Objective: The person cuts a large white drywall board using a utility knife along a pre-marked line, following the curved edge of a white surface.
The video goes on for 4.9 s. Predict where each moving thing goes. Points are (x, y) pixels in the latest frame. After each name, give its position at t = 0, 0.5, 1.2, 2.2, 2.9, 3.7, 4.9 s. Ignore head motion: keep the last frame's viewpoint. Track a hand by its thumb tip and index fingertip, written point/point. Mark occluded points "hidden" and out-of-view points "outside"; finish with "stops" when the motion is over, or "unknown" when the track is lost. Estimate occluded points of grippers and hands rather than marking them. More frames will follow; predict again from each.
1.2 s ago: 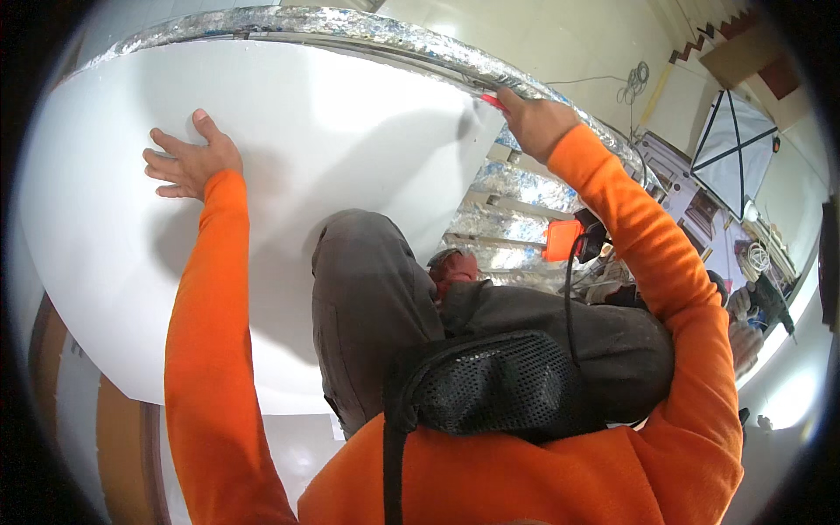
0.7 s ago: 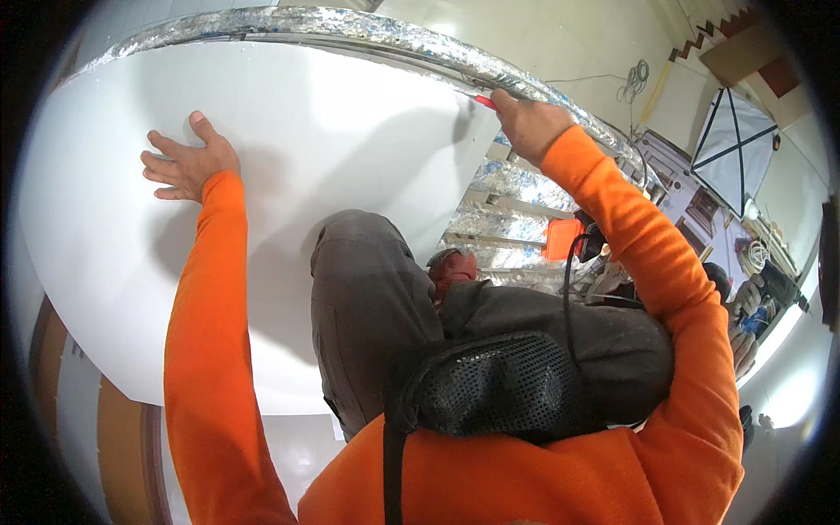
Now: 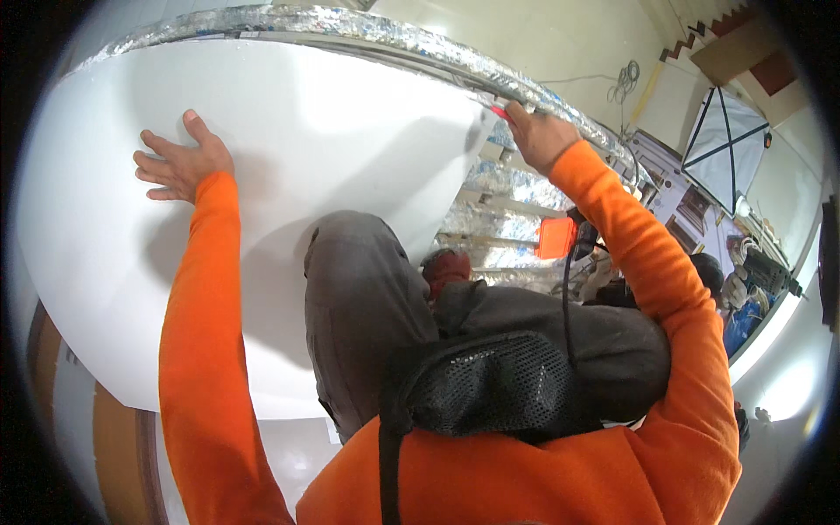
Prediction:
red utility knife: (500, 113) (508, 113) (513, 118) (512, 115) (527, 110) (509, 123) (444, 79)
right hand: (510, 123)/(511, 113) (516, 125)/(519, 114) (519, 126)/(521, 119) (505, 130)/(511, 111) (516, 118)/(523, 103) (512, 133)/(513, 121) (458, 90)/(456, 78)

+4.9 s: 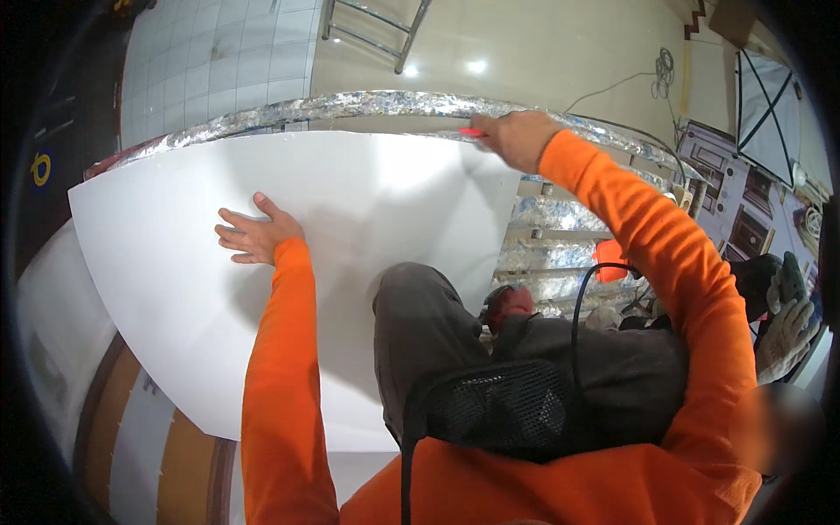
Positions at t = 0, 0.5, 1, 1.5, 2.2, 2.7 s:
red utility knife: (472, 133) (471, 137) (521, 137) (452, 131) (450, 136) (454, 128)
right hand: (486, 141)/(484, 129) (486, 145)/(484, 132) (529, 142)/(524, 131) (463, 138)/(462, 125) (470, 140)/(460, 129) (467, 139)/(467, 125)

